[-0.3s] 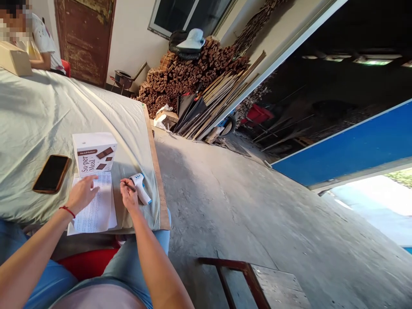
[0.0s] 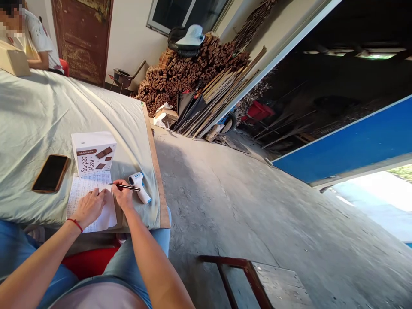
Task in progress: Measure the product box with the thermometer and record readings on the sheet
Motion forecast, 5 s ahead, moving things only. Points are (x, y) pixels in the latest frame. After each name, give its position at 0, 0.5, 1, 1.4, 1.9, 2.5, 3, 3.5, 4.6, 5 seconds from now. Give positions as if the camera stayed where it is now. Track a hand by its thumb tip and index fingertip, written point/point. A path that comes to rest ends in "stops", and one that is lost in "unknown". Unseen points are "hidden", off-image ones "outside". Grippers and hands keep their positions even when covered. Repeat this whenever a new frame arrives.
white infrared thermometer: (140, 187) (140, 187) (140, 187) (140, 187) (140, 187) (140, 187) (140, 187) (140, 187) (116, 183) (104, 181)
black pen: (125, 186) (123, 187) (124, 187) (124, 187) (124, 187) (124, 187) (125, 187) (129, 190) (116, 193) hidden
left hand: (103, 200)/(105, 193) (104, 199)/(106, 191) (104, 199)/(106, 192) (104, 200)/(106, 192) (104, 200)/(106, 192) (104, 200)/(106, 192) (104, 199)/(106, 193) (102, 203)/(105, 191) (85, 169)/(80, 160) (81, 168)/(81, 166)

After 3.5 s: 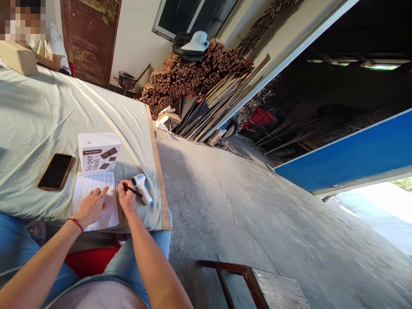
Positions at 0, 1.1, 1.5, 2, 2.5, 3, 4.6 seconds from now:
white infrared thermometer: (142, 188) (120, 182) (109, 180) (105, 179) (105, 178) (114, 181) (140, 184)
black pen: (132, 190) (119, 192) hidden hidden hidden hidden (126, 189)
left hand: (105, 202)/(108, 190) (90, 167)/(84, 158) (86, 166)/(85, 165) (87, 167)/(85, 166) (88, 168)/(86, 166) (88, 170)/(84, 164) (106, 205)/(106, 191)

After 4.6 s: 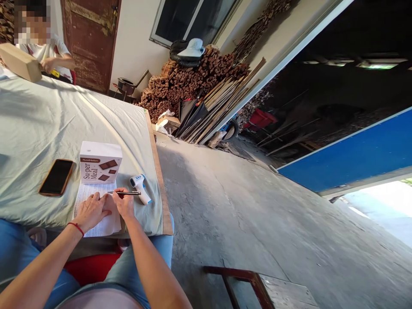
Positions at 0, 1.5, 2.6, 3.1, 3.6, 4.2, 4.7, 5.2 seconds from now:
black pen: (126, 193) (123, 195) (134, 195) (125, 195) (125, 195) (125, 195) (130, 199) (114, 204)
left hand: (107, 210)/(107, 196) (106, 210)/(107, 197) (107, 210)/(107, 198) (107, 210)/(107, 198) (106, 210)/(107, 197) (107, 210)/(107, 197) (97, 195)/(92, 192) (94, 176)/(91, 164)
right hand: (113, 190)/(113, 192) (113, 191)/(114, 195) (122, 189)/(122, 193) (115, 191)/(115, 194) (114, 192)/(115, 194) (115, 191)/(116, 194) (122, 191)/(118, 189) (134, 192)/(138, 183)

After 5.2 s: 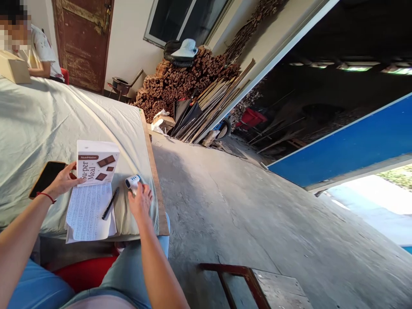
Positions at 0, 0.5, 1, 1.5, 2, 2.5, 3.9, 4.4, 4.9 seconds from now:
white infrared thermometer: (135, 186) (119, 177) (103, 169) (105, 172) (127, 183) (136, 188) (138, 195) stops
black pen: (110, 203) (110, 203) (110, 203) (110, 203) (110, 203) (110, 203) (127, 196) (123, 198) (123, 198)
left hand: (88, 179)/(84, 167) (84, 177)/(85, 178) (83, 181)/(85, 176) (84, 182)/(85, 177) (84, 181)/(83, 174) (77, 171)/(73, 165) (111, 225)/(112, 205) stops
right hand: (130, 194)/(133, 185) (118, 176)/(116, 185) (102, 169)/(104, 179) (104, 171)/(102, 182) (123, 189)/(126, 186) (129, 195)/(128, 187) (113, 194)/(112, 195) stops

